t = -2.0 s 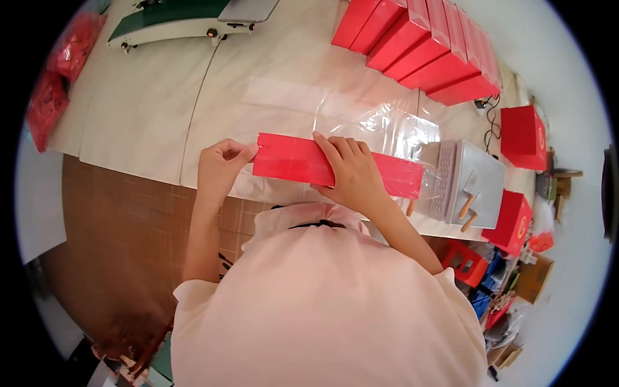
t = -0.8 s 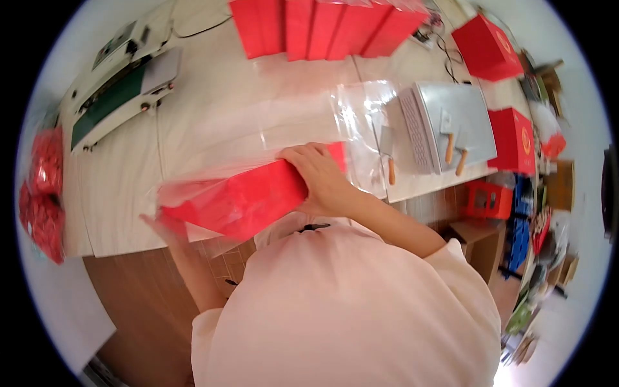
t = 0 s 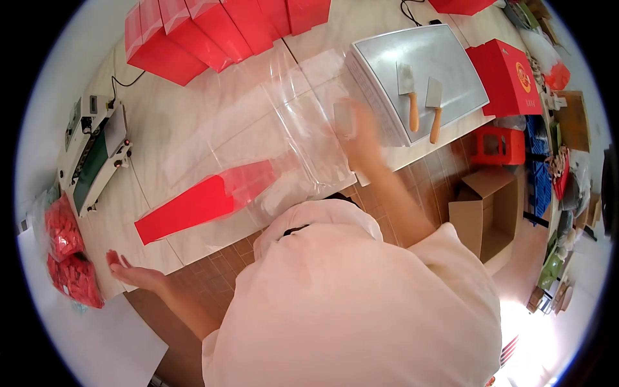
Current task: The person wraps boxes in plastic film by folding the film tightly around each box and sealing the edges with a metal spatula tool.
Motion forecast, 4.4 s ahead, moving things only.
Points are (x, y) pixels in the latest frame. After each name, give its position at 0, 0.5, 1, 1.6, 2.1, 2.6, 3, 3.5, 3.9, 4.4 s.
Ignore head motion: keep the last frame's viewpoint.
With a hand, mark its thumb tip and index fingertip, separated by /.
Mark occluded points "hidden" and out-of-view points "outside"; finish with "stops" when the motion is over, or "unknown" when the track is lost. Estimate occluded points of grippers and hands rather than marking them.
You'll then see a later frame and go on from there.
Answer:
red box wrapped in clear film: (203, 202) (203, 202) (200, 201) (197, 204) (186, 209) (181, 212) (184, 210) (176, 213) (180, 210) (186, 211)
metal spatula with wooden handle: (409, 91) (407, 86) (296, 156) (262, 180) (238, 195) (249, 192) (253, 217) (233, 191) (225, 183) (252, 173)
left hand: (111, 268)/(108, 252) (221, 199)/(212, 201) (215, 197)/(212, 206) (212, 201)/(203, 203) (216, 222)/(210, 220) (211, 210)/(204, 210) (210, 201)/(203, 199) (192, 191)/(182, 184) (205, 183)/(198, 172) (178, 195)/(168, 184)
right hand: (328, 128)/(340, 100) (411, 101)/(418, 104) (328, 160)/(326, 150) (293, 181)/(291, 175) (269, 192)/(268, 185) (284, 198)/(281, 185) (289, 216)/(280, 204) (264, 189)/(260, 177) (252, 182)/(254, 171) (283, 166)/(284, 161)

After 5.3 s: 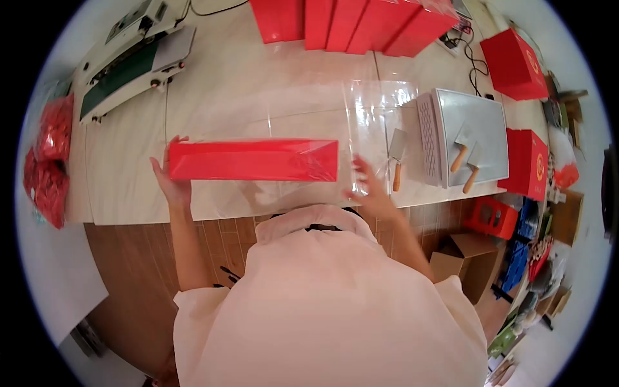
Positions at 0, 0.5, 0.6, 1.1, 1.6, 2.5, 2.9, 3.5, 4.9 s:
red box wrapped in clear film: (254, 161) (242, 168) (244, 170) (247, 171) (243, 173) (270, 175) (257, 176) (251, 176) (246, 178)
metal spatula with wooden handle: (474, 165) (474, 165) (474, 165) (474, 165) (474, 165) (393, 169) (369, 185) (338, 171) (333, 178)
left hand: (149, 159)/(175, 137) (218, 234)/(234, 225) (247, 228)/(264, 228) (167, 133)/(184, 120) (140, 197)/(149, 172) (323, 180)/(312, 186) (303, 182)/(294, 184) (290, 180)/(294, 175) (309, 217)/(311, 197)
right hand: (344, 189)/(354, 159) (256, 127)/(270, 111) (253, 122)/(246, 132) (326, 181)/(301, 171) (395, 125)/(397, 118) (424, 181)/(426, 170) (398, 195)/(400, 189) (367, 176)/(372, 171) (362, 191)/(369, 183)

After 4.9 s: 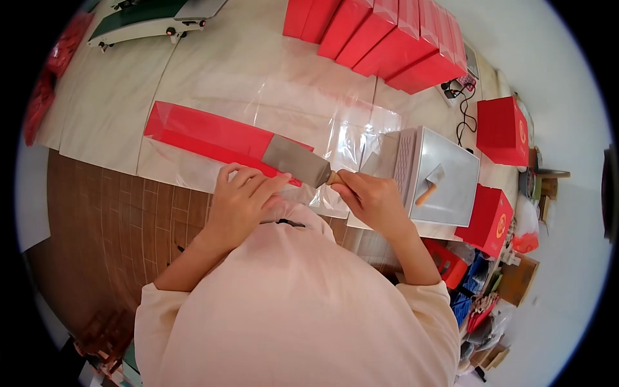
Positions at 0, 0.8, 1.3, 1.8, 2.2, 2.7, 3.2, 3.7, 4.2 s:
metal spatula with wooden handle: (309, 167) (308, 169) (343, 193) (298, 177) (317, 182) (240, 178) (275, 148) (315, 159) (169, 134)
left hand: (275, 197)/(285, 176) (282, 166)/(275, 161) (285, 161)/(276, 157) (252, 112)/(246, 111) (140, 101)/(146, 97) (128, 122)/(161, 99) (132, 124)/(163, 102) (132, 123)/(161, 102) (138, 125)/(169, 100)
right hand: (335, 186)/(343, 181) (327, 186)/(339, 185) (370, 211)/(373, 201) (327, 194)/(335, 192) (346, 205)/(352, 203) (289, 195)/(292, 182) (316, 175)/(324, 178) (352, 187)/(354, 186) (231, 142)/(241, 139)

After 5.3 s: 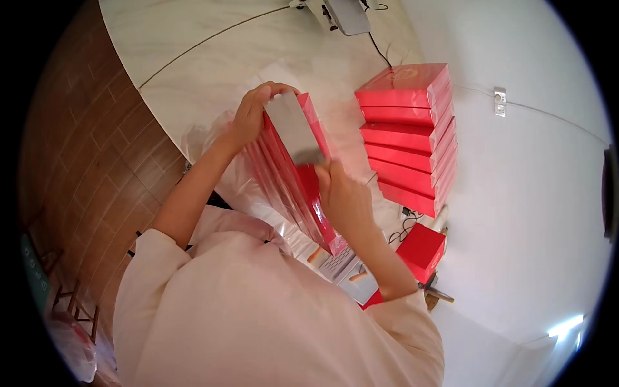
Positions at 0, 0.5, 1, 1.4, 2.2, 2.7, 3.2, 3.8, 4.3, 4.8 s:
red box wrapped in clear film: (295, 172) (292, 168) (286, 165) (290, 176) (327, 211) (316, 191) (315, 186) (337, 194) (322, 202) (336, 210)
metal spatula with wooden handle: (303, 145) (330, 179) (347, 225) (380, 196) (363, 287) stops
left hand: (269, 89)/(293, 96) (262, 81)/(287, 88) (249, 72)/(274, 73) (251, 78)/(265, 61) (319, 252)/(333, 239) (270, 231)/(280, 223) (239, 179)/(247, 191) (272, 80)/(302, 82) (318, 126)/(324, 113) (317, 134)/(309, 116)
right hand: (318, 170)/(324, 171) (336, 202)/(345, 206) (343, 247)/(342, 242) (377, 214)/(373, 205) (358, 287)/(353, 292) (328, 195)/(355, 172) (299, 174)/(355, 130) (346, 296)/(380, 274) (328, 245)/(357, 234) (376, 245)/(375, 245)

